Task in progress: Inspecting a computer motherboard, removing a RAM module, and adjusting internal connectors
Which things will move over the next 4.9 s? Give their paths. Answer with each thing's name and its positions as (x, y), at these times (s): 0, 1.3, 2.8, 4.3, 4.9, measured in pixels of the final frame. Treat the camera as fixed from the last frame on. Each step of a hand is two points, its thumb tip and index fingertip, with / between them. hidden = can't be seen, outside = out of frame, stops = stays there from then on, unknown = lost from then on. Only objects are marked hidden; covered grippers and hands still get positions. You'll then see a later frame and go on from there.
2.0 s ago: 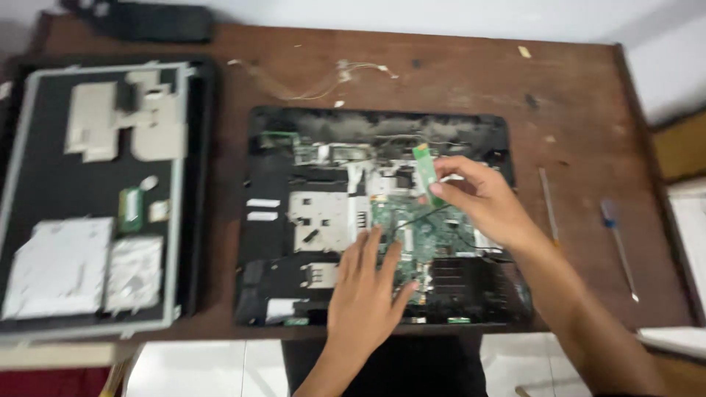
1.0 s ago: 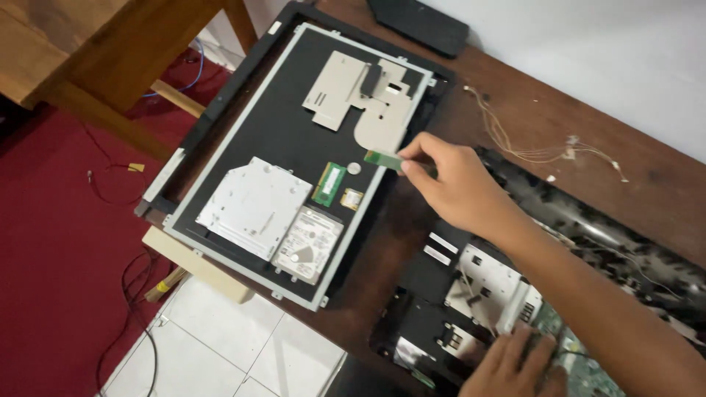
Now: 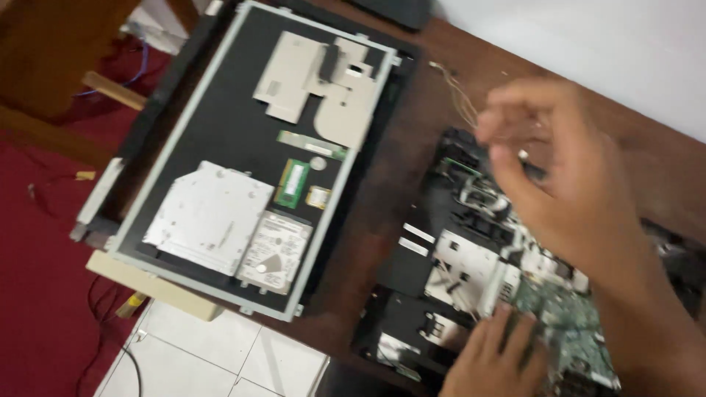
thin black cable: hidden (636, 321) (624, 318) stops
left hand: (544, 359)/(540, 346) (544, 380)/(562, 337) (548, 384)/(561, 340) (542, 382)/(555, 364) (542, 385)/(554, 364)
right hand: (500, 147)/(494, 100) outside outside outside outside

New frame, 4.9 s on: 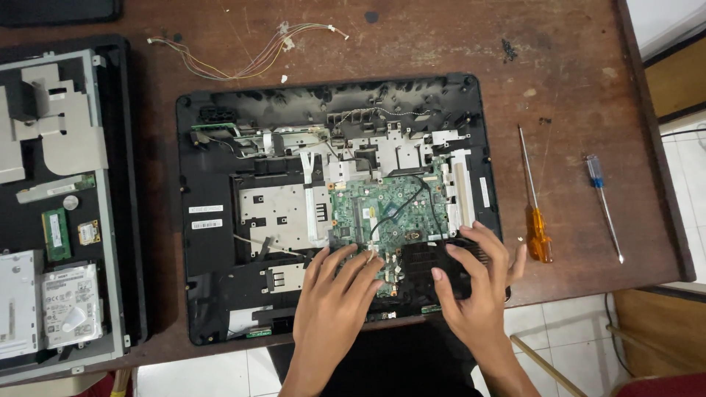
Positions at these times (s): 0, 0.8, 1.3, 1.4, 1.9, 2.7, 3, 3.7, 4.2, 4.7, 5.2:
thin black cable: (421, 185) (405, 194) (389, 205) (390, 206) (395, 199) (398, 193) (405, 196) (388, 198) (341, 212) stops
gray cable with yellow tape: (265, 245) (265, 245) (265, 245) (265, 245) (265, 245) (265, 245) (265, 245) (317, 269) (385, 285) (253, 217) (223, 208)
left hand: (380, 283)/(379, 260) (381, 282)/(378, 259) (379, 282)/(375, 258) (377, 278)/(367, 254) (375, 272)/(350, 238) (349, 269)/(356, 271) (345, 260)/(364, 262) (406, 281)/(415, 279) (358, 269)/(369, 263) (241, 222)/(251, 213) (212, 216)/(220, 206)
right hand: (438, 267)/(447, 252) (421, 261)/(431, 243) (419, 261)/(428, 245) (420, 260)/(430, 245) (418, 259)/(431, 241) (446, 258)/(444, 254) (437, 258)/(433, 254) (441, 264)/(431, 255) (458, 268)/(469, 255) (453, 266)/(474, 232) (443, 272)/(442, 251)

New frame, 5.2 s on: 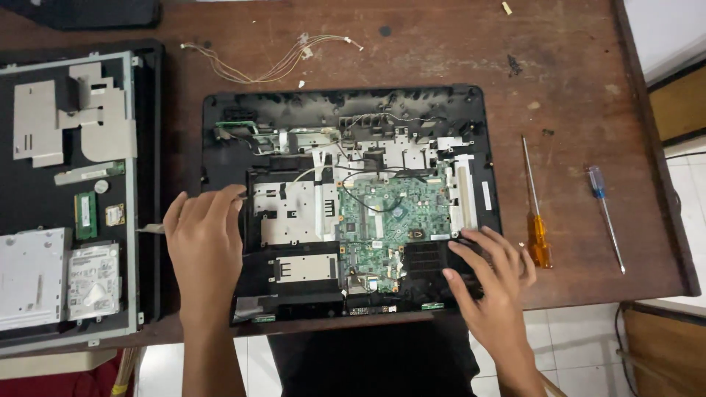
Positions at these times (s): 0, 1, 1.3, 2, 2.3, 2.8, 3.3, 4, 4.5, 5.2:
thin black cable: (355, 176) (355, 176) (355, 176) (357, 177) (371, 191) (386, 184) (389, 196) (362, 183) (360, 182) (360, 194)
gray cable with yellow tape: (243, 197) (247, 212) stops
left hand: (233, 203)/(242, 194) (322, 248)/(304, 224) (323, 247)/(305, 222) (326, 250)/(305, 220) stops
right hand: (449, 268)/(449, 248) (441, 266)/(444, 249) (443, 259)/(448, 235) (438, 179)/(438, 187) (445, 178)/(444, 188) (443, 172)/(447, 188) (448, 180)/(443, 189) (440, 191)/(435, 188) (438, 201)/(419, 193) (406, 267)/(402, 258)

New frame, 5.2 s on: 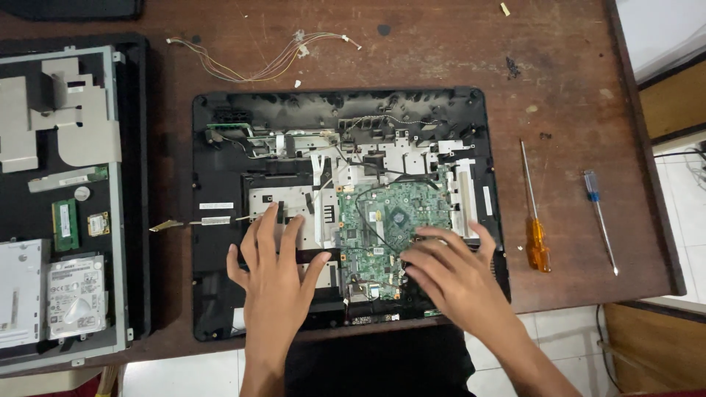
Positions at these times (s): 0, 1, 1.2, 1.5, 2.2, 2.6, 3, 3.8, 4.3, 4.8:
left hand: (327, 255)/(303, 222) (462, 323)/(438, 247) (376, 367)/(356, 241) (311, 266)/(302, 232) (316, 234)/(300, 210) (317, 235)/(303, 213) (328, 236)/(318, 214) (329, 240)/(318, 218) stops
right hand: (406, 270)/(403, 261) (571, 280)/(528, 212) (396, 291)/(393, 245) (501, 247)/(506, 224) (494, 281)/(509, 243) (478, 268)/(496, 243) (497, 266)/(501, 254) (397, 312)/(396, 309) stops

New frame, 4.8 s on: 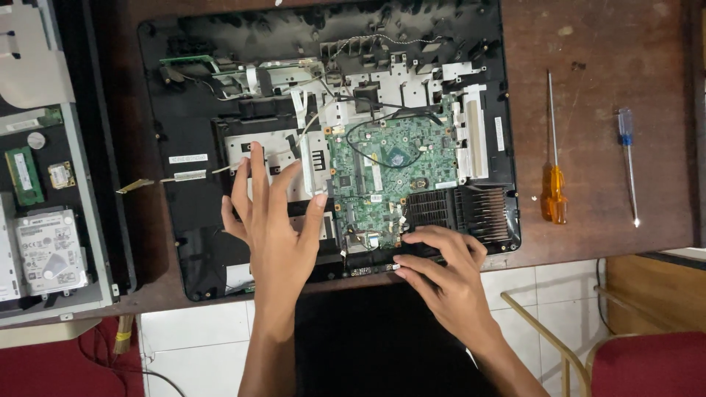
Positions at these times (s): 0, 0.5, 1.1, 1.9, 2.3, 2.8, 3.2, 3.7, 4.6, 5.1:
right hand: (398, 266)/(396, 261) (398, 268)/(395, 263) (397, 269)/(397, 260) (400, 266)/(397, 262) (400, 267)/(397, 263) (399, 267)/(401, 264) (397, 270)/(396, 264) (399, 269)/(396, 256) (396, 292)/(395, 267) (398, 298)/(393, 271)

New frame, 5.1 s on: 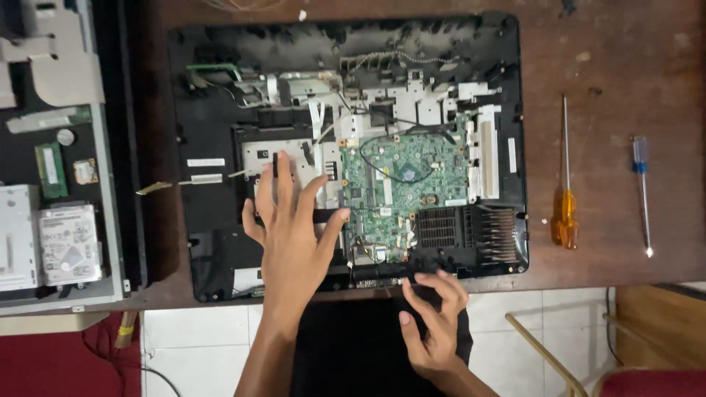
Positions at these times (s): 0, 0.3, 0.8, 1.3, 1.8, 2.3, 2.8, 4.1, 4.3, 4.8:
right hand: (407, 314)/(403, 286) (410, 309)/(404, 283) (411, 312)/(404, 286) (415, 310)/(406, 285) (416, 311)/(405, 285) (418, 313)/(405, 285) (426, 268)/(426, 261) (409, 244)/(411, 252) stops

